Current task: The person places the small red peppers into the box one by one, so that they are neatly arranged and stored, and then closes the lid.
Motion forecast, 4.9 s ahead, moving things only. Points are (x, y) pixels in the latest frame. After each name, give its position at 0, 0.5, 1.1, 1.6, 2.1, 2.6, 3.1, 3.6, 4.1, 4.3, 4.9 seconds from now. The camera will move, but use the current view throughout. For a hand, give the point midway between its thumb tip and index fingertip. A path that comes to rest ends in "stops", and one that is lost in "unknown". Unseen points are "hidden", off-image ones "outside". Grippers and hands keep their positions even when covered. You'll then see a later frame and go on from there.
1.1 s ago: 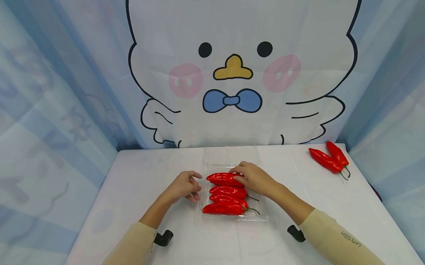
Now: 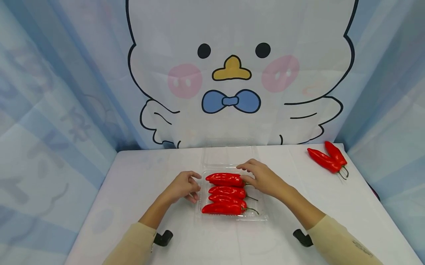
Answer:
right hand: (240, 173) (252, 168) (273, 162) (295, 153) (315, 151) (323, 155) (324, 157) (324, 159) (322, 161) stops

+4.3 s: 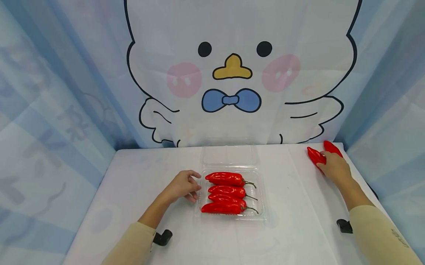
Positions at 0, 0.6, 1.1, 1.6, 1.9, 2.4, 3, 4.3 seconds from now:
red chili pepper: (319, 160) (319, 160) (319, 159) (319, 160) (319, 160) (315, 160) (308, 159) (277, 165)
right hand: (320, 161) (321, 162) (320, 161) (321, 163) (321, 163) (317, 163) (309, 162) (279, 167)

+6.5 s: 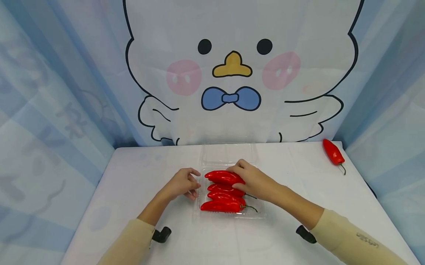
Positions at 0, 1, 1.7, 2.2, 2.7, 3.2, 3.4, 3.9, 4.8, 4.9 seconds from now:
red chili pepper: (225, 177) (223, 185) stops
right hand: (231, 180) (227, 186) (226, 188) (225, 187) (227, 186) (227, 186) (228, 186) (231, 182) (266, 166) (271, 164)

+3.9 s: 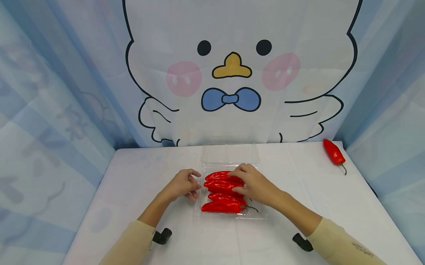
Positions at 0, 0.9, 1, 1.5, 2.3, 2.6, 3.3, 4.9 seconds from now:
right hand: (232, 182) (266, 166) (271, 165) (295, 156) (325, 151) (328, 156) (330, 157) (333, 158)

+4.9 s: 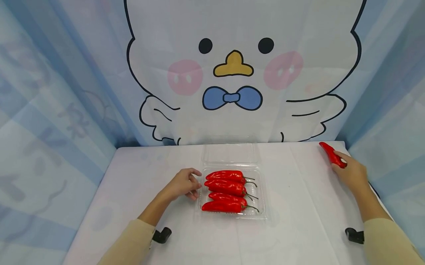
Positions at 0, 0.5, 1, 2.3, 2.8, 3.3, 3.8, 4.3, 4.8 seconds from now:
red chili pepper: (333, 155) (327, 155) (317, 155) (268, 161) (255, 168) (234, 177) (231, 187) (227, 191) (226, 193)
right hand: (335, 159) (330, 159) (320, 161) (276, 166) (263, 171) (249, 179) (240, 185) (234, 189) (231, 194)

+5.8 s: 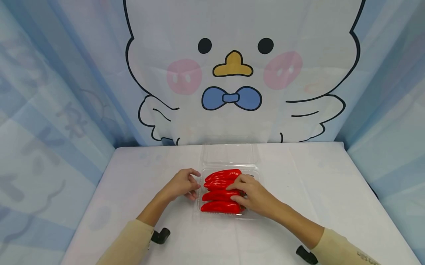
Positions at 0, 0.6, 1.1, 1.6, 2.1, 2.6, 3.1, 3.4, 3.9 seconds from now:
right hand: (231, 194) (230, 194) (230, 193) (234, 187) (239, 176) (250, 159) (253, 147) (254, 144) (258, 138)

